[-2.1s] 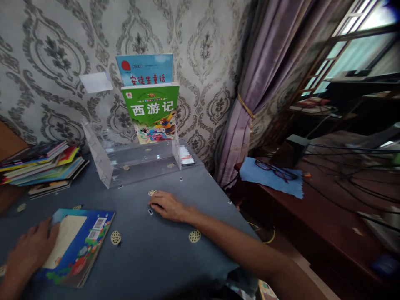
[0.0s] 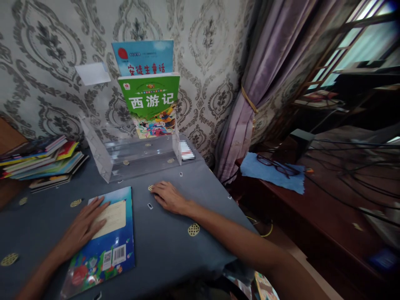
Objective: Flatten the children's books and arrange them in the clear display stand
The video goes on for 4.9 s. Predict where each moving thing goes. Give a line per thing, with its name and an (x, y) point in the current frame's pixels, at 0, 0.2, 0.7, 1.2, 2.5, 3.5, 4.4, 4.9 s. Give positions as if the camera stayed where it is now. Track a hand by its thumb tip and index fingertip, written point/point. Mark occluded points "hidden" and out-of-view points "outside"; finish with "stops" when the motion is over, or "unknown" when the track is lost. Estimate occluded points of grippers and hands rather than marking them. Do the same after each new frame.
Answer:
blue children's book with cream panel and barcode: (103, 234) (111, 231) (121, 226) (133, 219) (143, 211) (154, 203) (171, 195) (181, 204)
left hand: (102, 220)/(108, 203) (113, 214)/(120, 199) (114, 234)/(113, 212) (129, 222)/(134, 201) (145, 231)/(145, 207) (152, 239)/(157, 218) (142, 212)/(158, 202) (149, 196)/(165, 188)
right hand: (155, 197)/(150, 194) (154, 197)/(149, 191) (160, 196)/(155, 189) (162, 189)/(159, 183) (165, 189)/(163, 186) (182, 178)/(180, 176) (183, 186)/(182, 175) (202, 208)/(205, 202)

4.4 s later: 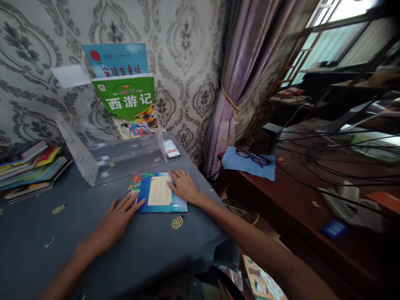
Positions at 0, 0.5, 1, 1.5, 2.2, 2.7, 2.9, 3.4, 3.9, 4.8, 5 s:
blue children's book with cream panel and barcode: (157, 193) (167, 199) (169, 202) (171, 200) (169, 200) (166, 202) (166, 202) (165, 201) (165, 197) (157, 197) (157, 197)
left hand: (128, 211)/(144, 200) (136, 195)/(151, 186) (151, 189)/(156, 181) (150, 191)/(151, 183) (148, 191)/(150, 184) (146, 188)/(149, 182) (146, 187)/(149, 182) (148, 189)/(150, 183) (177, 230)/(177, 202) (141, 215)/(143, 212) (142, 217)/(144, 213)
right hand: (168, 183)/(168, 173) (185, 201)/(189, 195) (173, 170)/(171, 166) (179, 170)/(177, 164) (176, 179)/(170, 172) (175, 183)/(170, 173) (177, 178)/(172, 169) (173, 172)/(168, 164) (173, 171)/(168, 164) (175, 163)/(170, 158) (174, 163)/(169, 159)

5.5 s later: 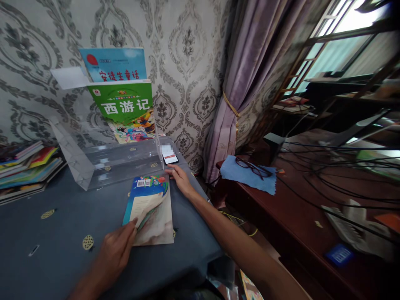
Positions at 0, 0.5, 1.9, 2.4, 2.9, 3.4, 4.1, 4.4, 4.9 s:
blue children's book with cream panel and barcode: (150, 207) (148, 209) (121, 214) (122, 209) stops
left hand: (135, 234)/(141, 224) (122, 225)/(126, 225) unknown
right hand: (171, 170)/(165, 165) (172, 169)/(167, 165) (151, 198)/(148, 199) (162, 188)/(155, 187) (162, 188)/(156, 186) (162, 192)/(158, 194) (162, 195)/(155, 192) (163, 194)/(157, 194) (164, 194)/(159, 196)

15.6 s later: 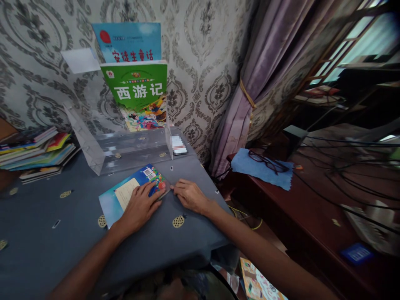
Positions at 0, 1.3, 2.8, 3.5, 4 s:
blue children's book with cream panel and barcode: (134, 193) (131, 196) (140, 207) stops
left hand: (159, 200)/(165, 189) (164, 193)/(172, 187) (158, 179)/(165, 175) (157, 180)/(165, 175) (156, 189)/(168, 185)
right hand: (176, 191)/(174, 197) (177, 192)/(176, 198) (172, 185)/(167, 188) (173, 181)/(168, 186) (174, 182)/(168, 186)

